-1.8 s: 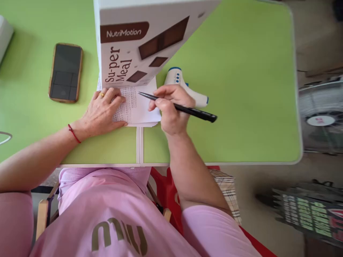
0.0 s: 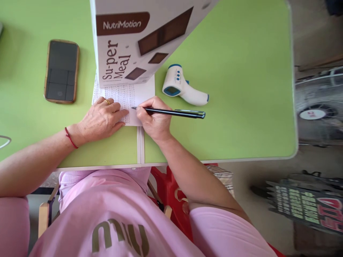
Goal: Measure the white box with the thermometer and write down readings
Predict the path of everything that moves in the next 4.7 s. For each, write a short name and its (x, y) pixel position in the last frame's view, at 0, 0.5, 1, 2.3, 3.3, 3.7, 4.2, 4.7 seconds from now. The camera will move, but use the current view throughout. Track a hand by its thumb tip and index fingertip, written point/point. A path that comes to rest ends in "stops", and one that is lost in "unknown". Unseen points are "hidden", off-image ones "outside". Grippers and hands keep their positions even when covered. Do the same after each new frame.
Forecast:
black pen: (169, 112) (168, 113) (169, 112) (174, 111) (172, 111) (154, 118) (127, 106) (127, 106)
white NutriMotion Super Meal box: (142, 34) (142, 34) (142, 34) (142, 34) (142, 34) (142, 34) (139, 25) (136, 17)
left hand: (122, 120)/(123, 114) (123, 120)/(123, 114) (123, 120)/(124, 114) (122, 120)/(123, 114) (123, 120)/(123, 114) (113, 86)/(104, 86) unknown
right hand: (136, 106)/(139, 112) (135, 107)/(139, 113) (138, 106)/(140, 112) (140, 106)/(143, 111) (139, 105)/(142, 111) (154, 99)/(151, 96) (171, 91)/(178, 74) (162, 101)/(155, 88)

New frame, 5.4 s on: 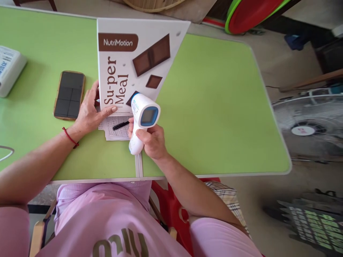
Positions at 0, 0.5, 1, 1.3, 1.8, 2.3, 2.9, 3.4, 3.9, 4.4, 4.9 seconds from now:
black pen: (126, 123) (126, 123) (126, 123) (126, 123) (126, 123) (126, 123) (131, 120) (149, 113) (165, 134) (161, 132) (160, 133)
white and blue infrared thermometer: (141, 123) (141, 124) (141, 123) (141, 123) (165, 106) (174, 104) (174, 107) stops
left hand: (116, 109)/(106, 86) (115, 108)/(106, 84) (115, 110)/(107, 86) (116, 111)/(107, 88) (115, 112)/(98, 74) (114, 106)/(99, 72) (117, 117)/(100, 79) (120, 131)/(103, 87) stops
right hand: (133, 131)/(130, 131) (132, 130)/(130, 131) (132, 131)/(130, 131) (132, 131)/(130, 132) (149, 124)/(153, 109) (169, 108)/(174, 102) (144, 116)/(140, 113) (159, 114)/(159, 114) (135, 124)/(140, 125) (138, 125)/(140, 130) (139, 126)/(141, 131)

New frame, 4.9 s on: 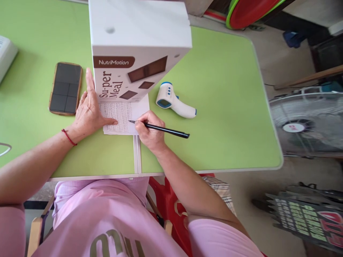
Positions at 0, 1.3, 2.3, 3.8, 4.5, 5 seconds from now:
black pen: (160, 128) (161, 128) (166, 126) (149, 122) stops
white and blue infrared thermometer: (174, 102) (174, 102) (174, 102) (170, 97) (183, 99) (141, 115)
left hand: (117, 127)/(100, 79) (116, 127)/(100, 80) (116, 127)/(101, 81) (108, 100)/(88, 58) (106, 98)/(97, 74) (108, 98)/(100, 74)
right hand: (138, 122)/(140, 127) (140, 121)/(141, 125) (144, 120)/(145, 125) (168, 111)/(169, 92) (157, 114)/(158, 104) (134, 122)/(129, 124)

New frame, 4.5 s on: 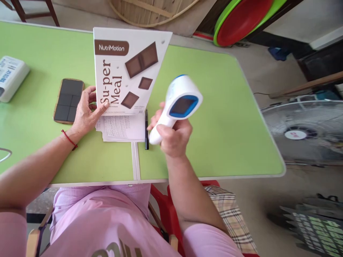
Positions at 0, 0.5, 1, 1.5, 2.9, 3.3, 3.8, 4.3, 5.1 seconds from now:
black pen: (147, 130) (147, 130) (147, 130) (147, 130) (147, 130) (147, 130) (147, 130) (148, 123) (160, 132)
white and blue infrared thermometer: (175, 109) (137, 123) (134, 122) (135, 122) (137, 121) (151, 108) (170, 109) (171, 113) (171, 113)
white NutriMotion Super Meal box: (127, 70) (127, 71) (128, 69) (128, 69) (131, 66) (125, 77) stops
left hand: (106, 108)/(98, 88) (107, 108)/(101, 87) (110, 112)/(102, 89) (110, 114)/(102, 89) (110, 117)/(94, 81) (108, 113)/(94, 84) (115, 123)/(91, 84) (118, 134)/(99, 88) (118, 136)/(97, 84)
right hand: (153, 122)/(153, 113) (131, 129)/(128, 131) (128, 130)/(127, 132) (129, 130)/(127, 132) (130, 133)/(131, 127) (142, 127)/(149, 109) (163, 116)/(174, 111) (145, 121)/(148, 112) (137, 127)/(136, 124)

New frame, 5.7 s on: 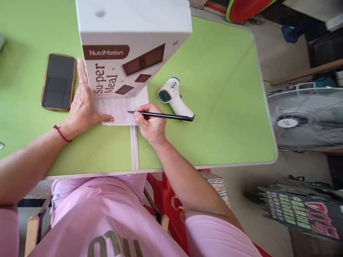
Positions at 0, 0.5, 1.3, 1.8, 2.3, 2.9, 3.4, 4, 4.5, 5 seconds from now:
black pen: (161, 116) (160, 116) (160, 113) (163, 114) (164, 113) (165, 113) (166, 113) (165, 113) (168, 117) (149, 114)
left hand: (116, 126)/(95, 67) (115, 127)/(94, 65) (115, 127)/(96, 70) (114, 126)/(93, 68) (114, 126)/(94, 67) (114, 126)/(94, 69) (114, 126)/(94, 66) (114, 126)/(95, 69) (112, 110)/(84, 54) (108, 95)/(80, 48)
right hand: (135, 113)/(136, 114) (134, 113)/(137, 115) (134, 111)/(138, 113) (135, 112)/(137, 114) (137, 111)/(138, 114) (138, 111)/(140, 114) (138, 110)/(142, 114) (138, 109)/(140, 114) (150, 104)/(145, 103) (142, 105)/(138, 99)

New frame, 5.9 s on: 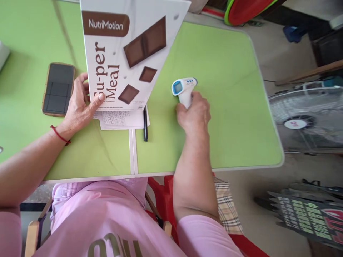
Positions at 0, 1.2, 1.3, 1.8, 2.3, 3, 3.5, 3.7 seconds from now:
white and blue infrared thermometer: (185, 94) (134, 118) (134, 118) (133, 118) (135, 119) (161, 96) (163, 96) (162, 94)
white NutriMotion Super Meal box: (127, 51) (130, 52) (129, 51) (129, 51) (130, 52) (124, 50) (122, 57) (122, 58)
left hand: (103, 102)/(95, 76) (107, 104)/(99, 78) (106, 105)/(99, 77) (106, 103)/(99, 76) (105, 103)/(96, 73) (103, 100)/(83, 62) (103, 101)/(89, 68) (111, 114)/(84, 66)
right hand: (179, 107)/(185, 97) (123, 130)/(126, 127) (123, 130)/(125, 126) (122, 130)/(123, 126) (125, 131)/(127, 128) (149, 103)/(160, 96) (154, 104)/(165, 97) (147, 107)/(154, 103)

